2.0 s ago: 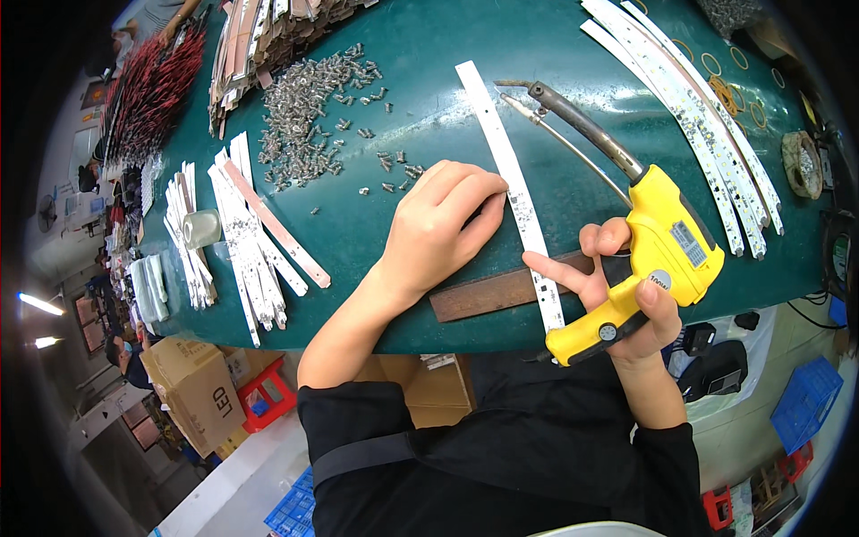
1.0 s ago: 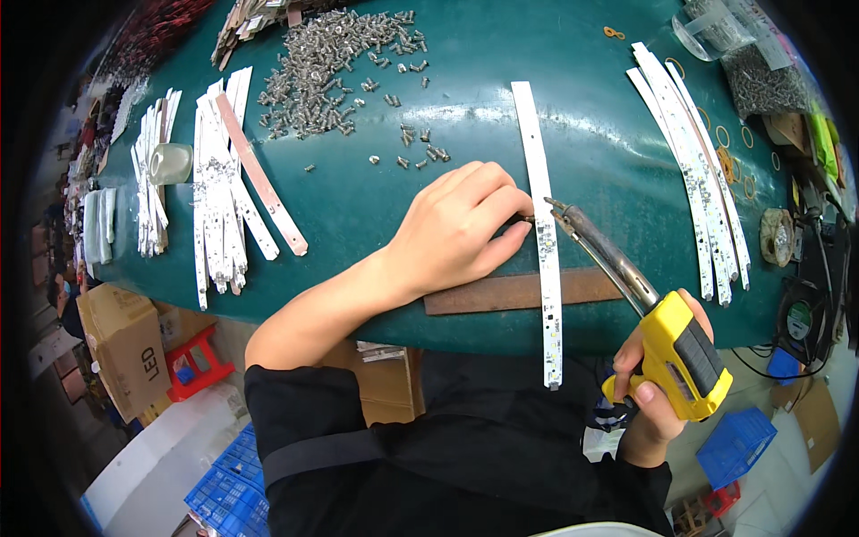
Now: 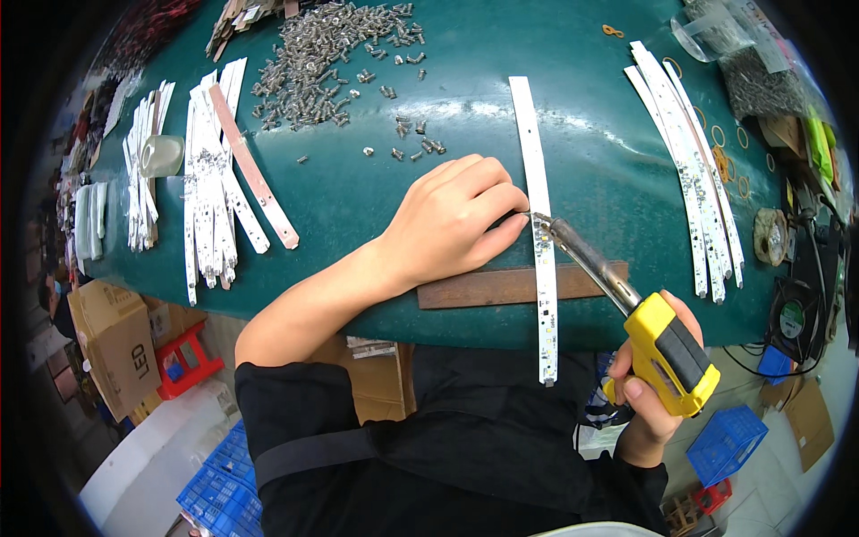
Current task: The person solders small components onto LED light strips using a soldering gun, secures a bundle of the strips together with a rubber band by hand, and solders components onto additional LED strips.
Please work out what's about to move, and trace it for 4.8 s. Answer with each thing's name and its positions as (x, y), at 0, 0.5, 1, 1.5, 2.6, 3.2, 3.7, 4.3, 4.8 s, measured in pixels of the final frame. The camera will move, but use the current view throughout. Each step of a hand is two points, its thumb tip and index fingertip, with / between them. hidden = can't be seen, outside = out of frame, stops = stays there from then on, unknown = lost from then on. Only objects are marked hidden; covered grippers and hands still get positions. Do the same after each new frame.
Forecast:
yellow soldering gun: (654, 326) (723, 282) (735, 312) (626, 308) (643, 242) (653, 260) stops
white LED strip: (542, 228) (542, 228) (544, 229) (377, 113) hidden hidden hidden hidden hidden
white LED strip: hidden (683, 177) (679, 185) (559, 192) (523, 205) (528, 212) (534, 213) (529, 212) (527, 217)
small metal component: hidden hidden hidden hidden (417, 155) (509, 189) hidden hidden hidden
left hand: (515, 216)/(516, 206) (510, 215)/(514, 208) (513, 300)/(546, 295) (376, 239)/(407, 234) (405, 162)/(407, 145) (495, 193)/(503, 180) (491, 202)/(509, 193) (494, 202)/(516, 186) (492, 205)/(505, 189)
right hand: (630, 388)/(664, 288) (699, 301)/(748, 275) (699, 324)/(756, 302) (585, 349)/(656, 298) (625, 308)/(603, 233) (620, 335)/(619, 232) (633, 343)/(618, 259) (619, 338)/(627, 233) (616, 339)/(622, 231)

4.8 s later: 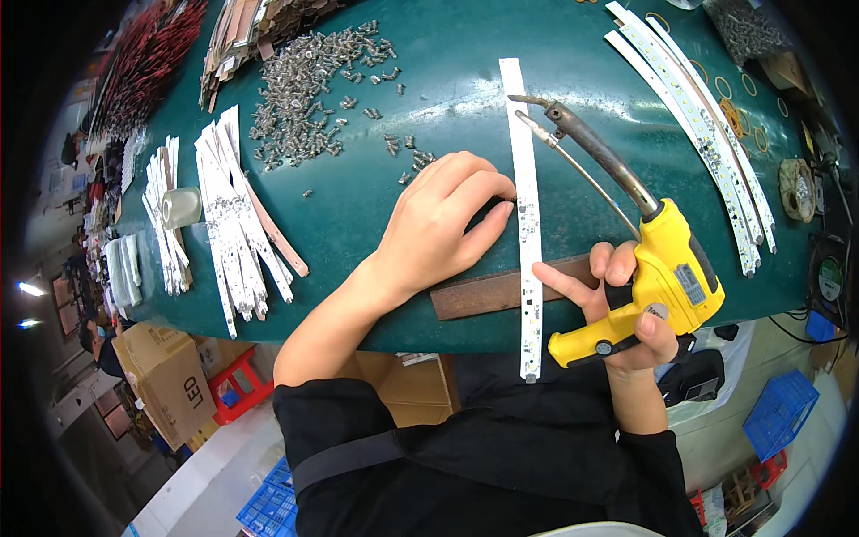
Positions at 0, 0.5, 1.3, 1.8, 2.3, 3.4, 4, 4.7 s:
yellow soldering gun: (667, 242) (666, 242) (694, 305) (678, 300) (665, 298) (669, 309) (715, 313) (761, 258)
right hand: (637, 332)/(631, 213) (640, 332)/(633, 217) (673, 379)/(701, 253) (656, 374)/(688, 251) (638, 376)/(669, 256) (644, 382)/(671, 267) (691, 388)/(726, 257) (730, 280)/(784, 249)

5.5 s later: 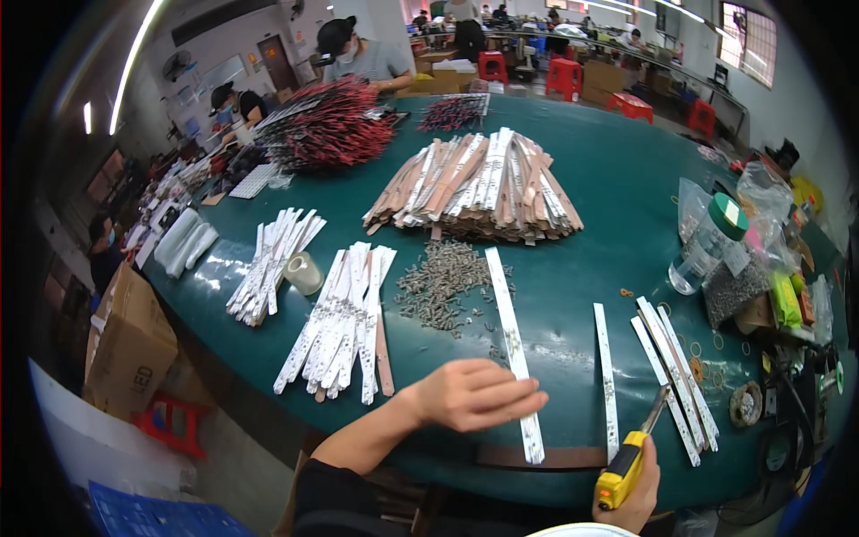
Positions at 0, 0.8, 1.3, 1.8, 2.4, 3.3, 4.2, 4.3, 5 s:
yellow soldering gun: (629, 456) (682, 419) (671, 422) (669, 425) (671, 429) (675, 424) (636, 470) stops
white LED strip: (514, 349) (300, 345) (306, 336) (306, 336) hidden hidden hidden hidden hidden
white LED strip: (607, 380) (563, 407) stops
left hand: (515, 396)/(541, 394) (345, 359)/(364, 348) (394, 364)/(389, 337) (371, 345)/(375, 331) (504, 395)/(514, 386) (552, 405)/(555, 396) (543, 411)/(553, 402) stops
right hand: (610, 477)/(651, 440) (684, 444)/(674, 416) (672, 446)/(663, 420) (670, 450)/(662, 421) (675, 459)/(668, 420) (683, 449)/(672, 427) (622, 501)/(648, 448) (622, 501)/(648, 448) (616, 506)/(641, 449)

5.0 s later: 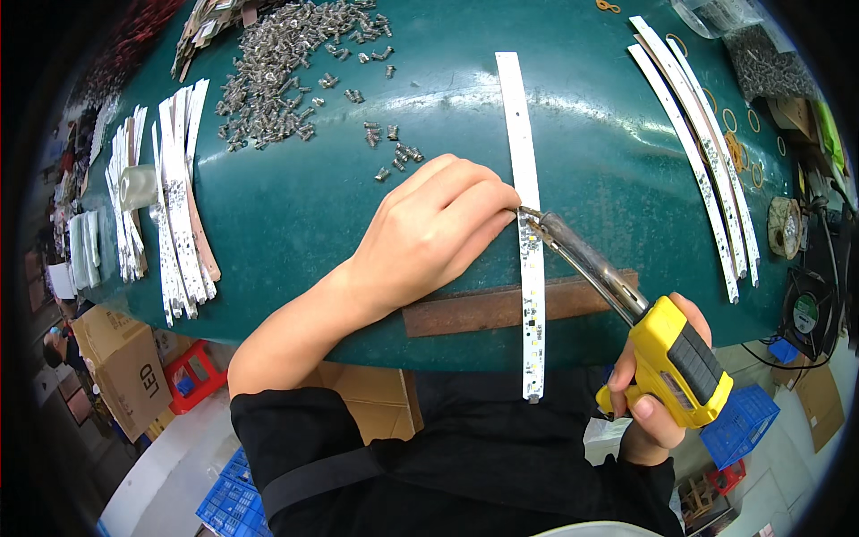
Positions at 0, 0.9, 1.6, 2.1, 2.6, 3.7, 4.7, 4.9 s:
yellow soldering gun: (663, 333) (655, 341) (754, 328) (747, 284) (720, 248) (675, 315) (755, 301) (726, 272)
white LED strip: (530, 226) (530, 226) (530, 226) (530, 230) (409, 147) (185, 215) stops
white LED strip: (698, 162) (698, 162) (698, 162) (688, 157) (670, 153) (568, 148) (517, 204) (517, 206)
small metal component: (518, 209) (520, 212) (513, 212) (508, 210) (378, 131) hidden hidden hidden
left hand: (498, 216)/(510, 200) (496, 222)/(512, 203) (494, 218)/(505, 201) (512, 326)/(546, 332) (421, 291)/(461, 289) (613, 243)/(618, 241) (509, 175)/(469, 188) (375, 66)/(367, 59)
right hand: (638, 407)/(673, 287) (622, 412)/(671, 298) (720, 359)/(773, 296) (721, 302)/(775, 275) (713, 268)/(751, 223) (640, 347)/(730, 298) (731, 363)/(737, 263) (717, 323)/(711, 245)

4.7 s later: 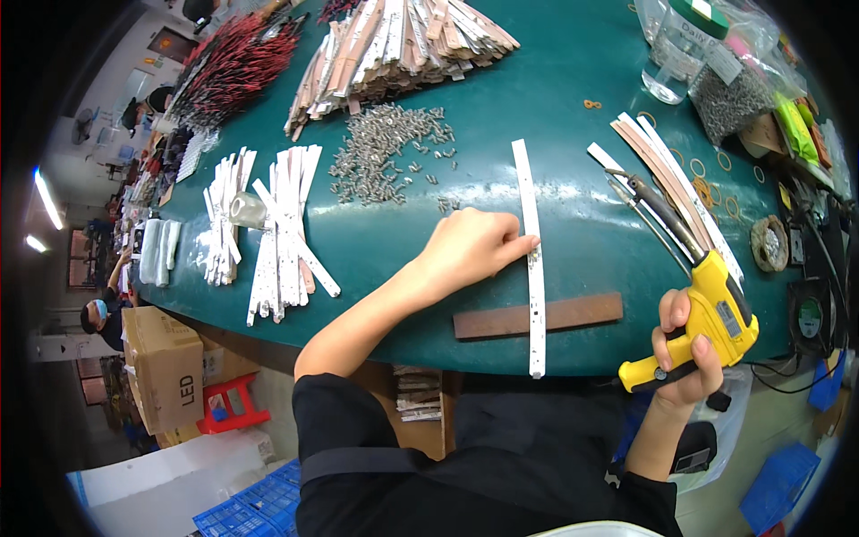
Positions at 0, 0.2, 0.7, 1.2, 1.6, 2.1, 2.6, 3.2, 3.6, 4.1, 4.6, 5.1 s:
yellow soldering gun: (713, 289) (693, 280) (693, 284) (634, 267) (631, 280) (634, 282) (636, 282) (685, 302) (644, 333) (640, 334) (728, 300) (719, 304)
white LED strip: (533, 252) (533, 253) (533, 253) (533, 255) (540, 258) (543, 257) (547, 257) stops
white LED strip: (650, 215) (650, 215) (650, 215) (650, 215) (650, 215) (650, 215) (650, 215) (650, 215) (650, 215) (650, 215) (650, 215) (681, 210)
small metal component: hidden hidden hidden (514, 248) (520, 249) (534, 254) stops
left hand: (527, 233)/(503, 245) (445, 161)/(439, 155) (461, 168)/(462, 164) (509, 250)/(511, 240) (512, 254)/(513, 243) (522, 259)/(528, 247) (525, 259)/(535, 248) (528, 259)/(537, 251) (525, 260)/(530, 245) (527, 259)/(530, 249) (525, 259)/(529, 249) (519, 308)/(540, 290)
right hand: (700, 339)/(696, 267) (691, 320)/(680, 265) (688, 326)/(675, 266) (643, 324)/(606, 285) (628, 338)/(601, 289) (628, 334)/(608, 279) (638, 338)/(604, 299) (686, 360)/(660, 297) (622, 385)/(645, 305) (615, 385)/(640, 308) (708, 324)/(748, 274) (704, 325)/(740, 284)

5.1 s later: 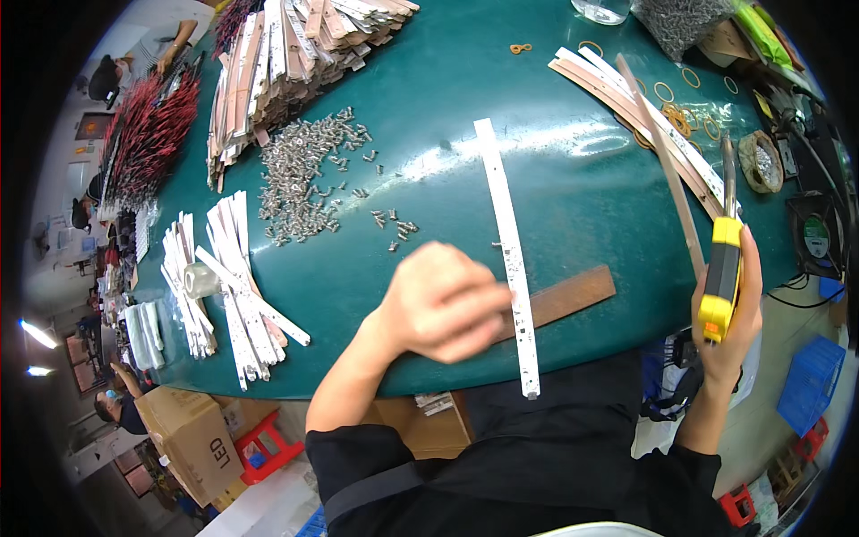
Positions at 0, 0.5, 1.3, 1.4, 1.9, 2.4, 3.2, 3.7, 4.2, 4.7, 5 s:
yellow soldering gun: (723, 252) (586, 310) (558, 295) (563, 294) (559, 327) (559, 270) (560, 275) (664, 247) (692, 289) (665, 300) (647, 307)
white LED strip: (513, 255) (314, 233) (249, 293) stops
white LED strip: (670, 172) (543, 195) (533, 202) (535, 202) (527, 217) (526, 207) (514, 198) (516, 240) (493, 257) stops
small metal component: hidden hidden hidden hidden (448, 211) (473, 244) hidden hidden hidden (482, 247) (485, 248)
left hand: (495, 312)/(512, 290) (363, 301)/(377, 290) (366, 196)/(364, 181) (377, 174)/(370, 164) (437, 222)/(438, 206) (465, 251)/(465, 233) (467, 252)/(470, 240) (518, 279)/(535, 261) (477, 281)/(483, 270) (471, 253)/(474, 244) (473, 255)/(476, 242)
right hand: (709, 276)/(745, 229) (583, 333)/(604, 280) (562, 333)/(570, 270) (561, 332)/(578, 266) (562, 361)/(566, 315) (558, 308)/(565, 242) (563, 314)/(566, 250) (638, 297)/(683, 218) (678, 357)/(674, 251) unknown

